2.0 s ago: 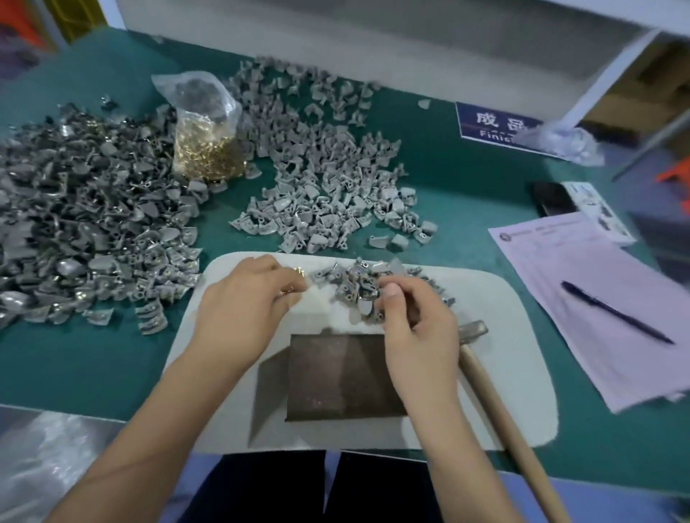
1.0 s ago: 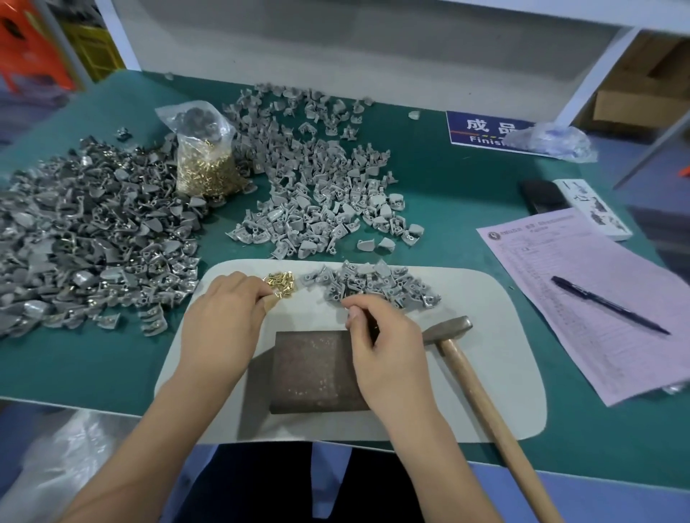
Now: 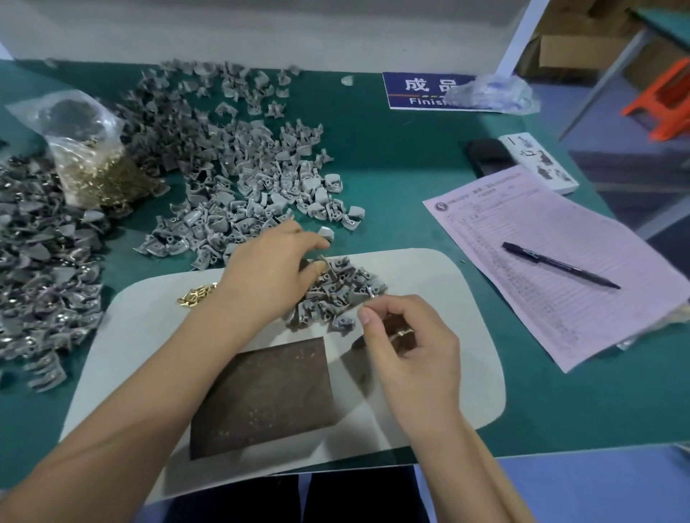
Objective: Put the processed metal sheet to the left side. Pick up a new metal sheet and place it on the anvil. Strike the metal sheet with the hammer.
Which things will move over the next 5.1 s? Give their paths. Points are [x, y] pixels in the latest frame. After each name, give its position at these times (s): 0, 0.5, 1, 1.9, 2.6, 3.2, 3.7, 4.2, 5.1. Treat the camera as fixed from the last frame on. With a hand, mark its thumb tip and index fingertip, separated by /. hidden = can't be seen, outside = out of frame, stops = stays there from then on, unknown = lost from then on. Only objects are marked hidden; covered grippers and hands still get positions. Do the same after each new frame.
wooden-handled hammer: [482, 455] [482, 455] [482, 455] [482, 455] [482, 455] [482, 455] [482, 455] [331, 370] [241, 425]
small gray metal sheet: hidden [327, 271] [264, 347] [256, 391] [255, 384] [256, 383] [264, 386] [268, 382] [269, 381]
left hand: [327, 257]/[331, 235] [325, 273]/[329, 264] [258, 355]/[268, 346] [257, 389]/[264, 373] [253, 389]/[257, 379] [253, 389]/[256, 379] [252, 391]/[252, 388] [255, 384]/[257, 380] [255, 379]/[258, 367]
right hand: [367, 309]/[364, 311] [379, 309]/[377, 311] [344, 338]/[343, 340] [265, 393]/[258, 393] [266, 397]/[266, 402] [271, 380]/[255, 390] [403, 352]/[418, 342] [360, 363]/[352, 380] [299, 391]/[306, 388]

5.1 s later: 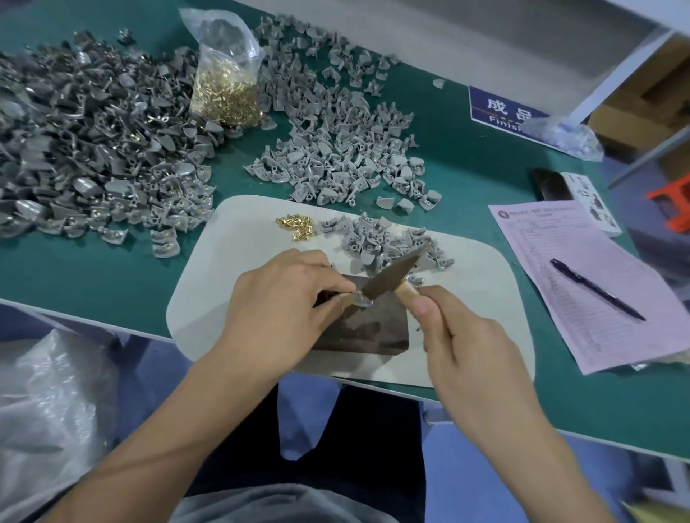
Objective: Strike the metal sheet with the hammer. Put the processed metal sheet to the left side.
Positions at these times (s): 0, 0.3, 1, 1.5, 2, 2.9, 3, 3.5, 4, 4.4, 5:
wooden-handled hammer: [408, 293] [420, 285] [490, 323] [480, 327] stops
small gray metal sheet: [362, 299] [362, 298] [360, 299] [359, 300] [323, 262] [155, 258] [157, 263] [166, 244] [153, 248] stops
small gray metal sheet: hidden hidden hidden hidden hidden hidden hidden hidden [321, 266] [328, 266] [276, 202]
left hand: [351, 295]/[355, 285] [352, 295]/[355, 287] [349, 296]/[352, 292] [350, 301]/[354, 296] [323, 267]/[320, 263] [139, 263]/[130, 262] [143, 268]/[133, 266] [153, 262]/[146, 252] [298, 257]/[311, 242] [318, 266]/[336, 262] [265, 202]/[275, 194]
right hand: [424, 296]/[406, 306] [442, 289]/[418, 292] [488, 336]/[492, 323] [425, 336]/[423, 338] [447, 254]/[443, 263] [150, 248]/[144, 244] [154, 252]/[149, 248] [164, 233]/[168, 234] [376, 225]/[362, 229] [366, 225]/[354, 231] [332, 231]/[325, 228]

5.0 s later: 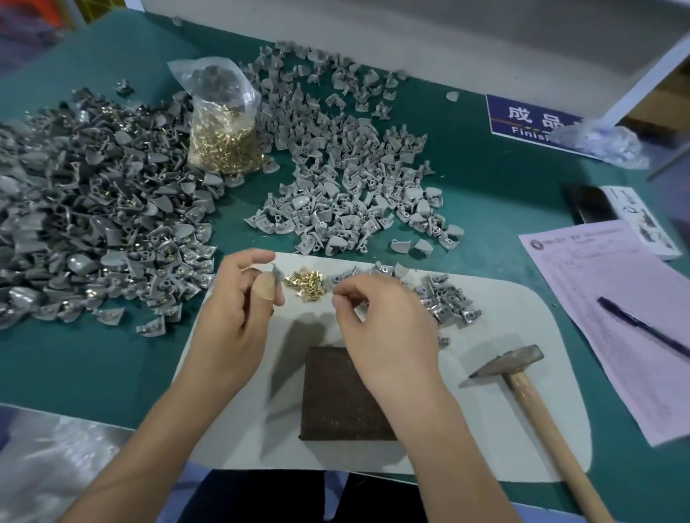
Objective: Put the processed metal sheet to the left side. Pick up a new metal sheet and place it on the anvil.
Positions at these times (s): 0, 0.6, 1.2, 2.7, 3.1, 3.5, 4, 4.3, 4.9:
small gray metal sheet: [276, 274] [280, 276] [279, 284] [183, 324] [370, 383] [382, 396] [365, 386] stops
left hand: [264, 275]/[275, 262] [270, 278]/[285, 264] [273, 280]/[271, 274] [174, 325]/[172, 324] [353, 382]/[360, 378] [378, 392]/[378, 385] [361, 388]/[365, 378] [364, 388]/[366, 378] [362, 385]/[372, 373]
right hand: [341, 294]/[334, 290] [318, 286]/[318, 291] [316, 284]/[309, 289] [254, 319]/[239, 329] [403, 365]/[397, 352] [390, 386]/[383, 391] [366, 368]/[365, 363] [375, 381]/[367, 377] [374, 368]/[367, 372]

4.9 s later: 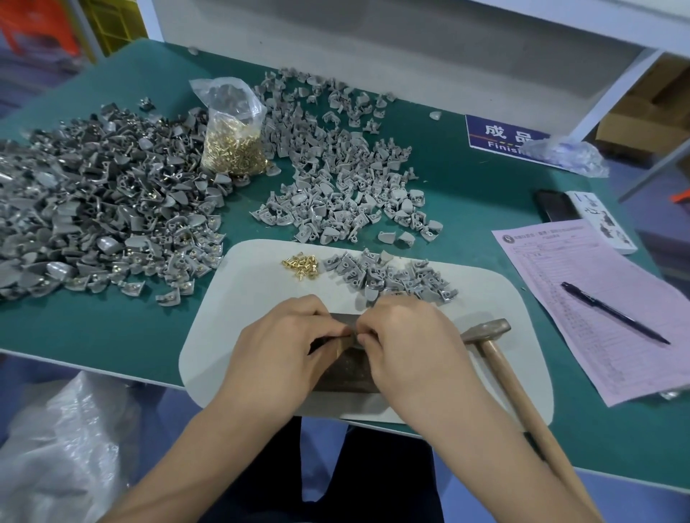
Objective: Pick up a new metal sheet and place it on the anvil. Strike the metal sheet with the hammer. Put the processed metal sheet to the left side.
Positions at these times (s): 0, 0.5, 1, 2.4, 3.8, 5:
wooden-handled hammer: [517, 401] [517, 401] [498, 359] [423, 327] [489, 349] [511, 390]
small gray metal sheet: [355, 338] [355, 338] [361, 339] [362, 340] [362, 340] [170, 307]
left hand: [350, 339]/[359, 328] [349, 340]/[354, 335] [350, 342]/[352, 339] [352, 338]/[355, 333] [348, 339]/[351, 335] [152, 322]/[148, 307]
right hand: [360, 324]/[355, 330] [364, 338]/[357, 343] [473, 355]/[499, 353] [414, 326]/[408, 322] [487, 370]/[489, 342] [171, 298]/[175, 292]

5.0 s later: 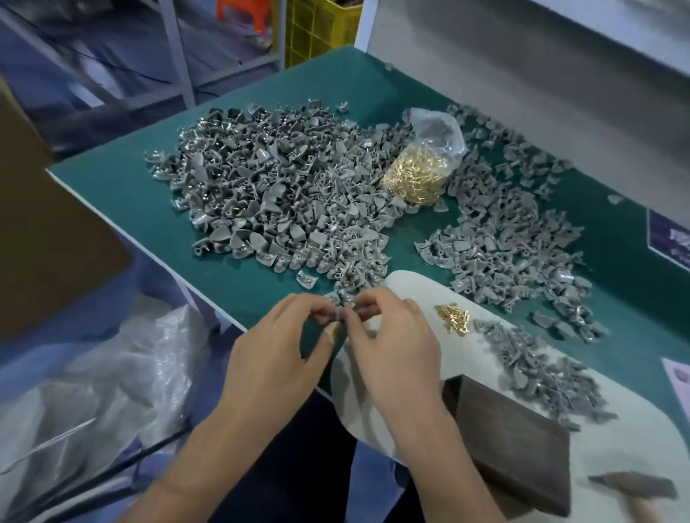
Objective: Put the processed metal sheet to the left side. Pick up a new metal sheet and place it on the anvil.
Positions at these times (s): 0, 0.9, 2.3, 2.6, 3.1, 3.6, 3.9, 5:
small gray metal sheet: hidden hidden hidden [543, 343] [558, 408] [517, 433] [521, 435] [514, 431]
left hand: [335, 328]/[335, 313] [449, 319]/[451, 315] [558, 334]/[558, 323] [558, 341]/[548, 331] [563, 405]/[559, 415] [521, 398]/[515, 408] [504, 447]/[513, 426] [506, 432]/[504, 427]
right hand: [347, 308]/[351, 304] [533, 349]/[526, 350] [656, 428]/[662, 422] [620, 451]/[633, 441] [619, 457]/[631, 427] [569, 482]/[572, 437] [543, 451]/[553, 417] [520, 428]/[560, 411]

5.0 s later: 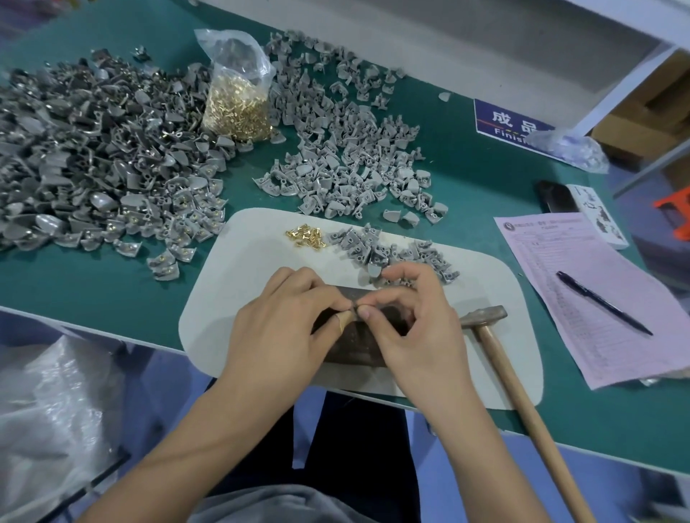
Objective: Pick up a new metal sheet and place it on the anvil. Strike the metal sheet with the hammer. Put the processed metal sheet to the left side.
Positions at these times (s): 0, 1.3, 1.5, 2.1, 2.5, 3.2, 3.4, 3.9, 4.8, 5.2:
wooden-handled hammer: [514, 388] [495, 351] [497, 349] [461, 328] [473, 328] [474, 329] [469, 347] [458, 346] [493, 361] [502, 387]
small gray metal sheet: [355, 313] [363, 312] [366, 311] [366, 312] [366, 311] [366, 310] [367, 311] [364, 313] [367, 311] [354, 295]
left hand: [349, 316]/[349, 313] [353, 310]/[354, 306] [356, 309]/[357, 305] [358, 310]/[355, 307] [359, 308]/[355, 307] [357, 308]/[354, 305] [358, 308]/[357, 306] [357, 311]/[356, 309] [357, 311]/[354, 306] [345, 303]/[350, 296]
right hand: [362, 308]/[382, 278] [494, 351]/[513, 346] [489, 347]/[498, 341] [421, 300]/[409, 287] [447, 293]/[437, 271] [457, 303]/[445, 279] [441, 312]/[434, 288] [421, 315]/[411, 294] [475, 352]/[474, 321] [361, 303]/[361, 292]

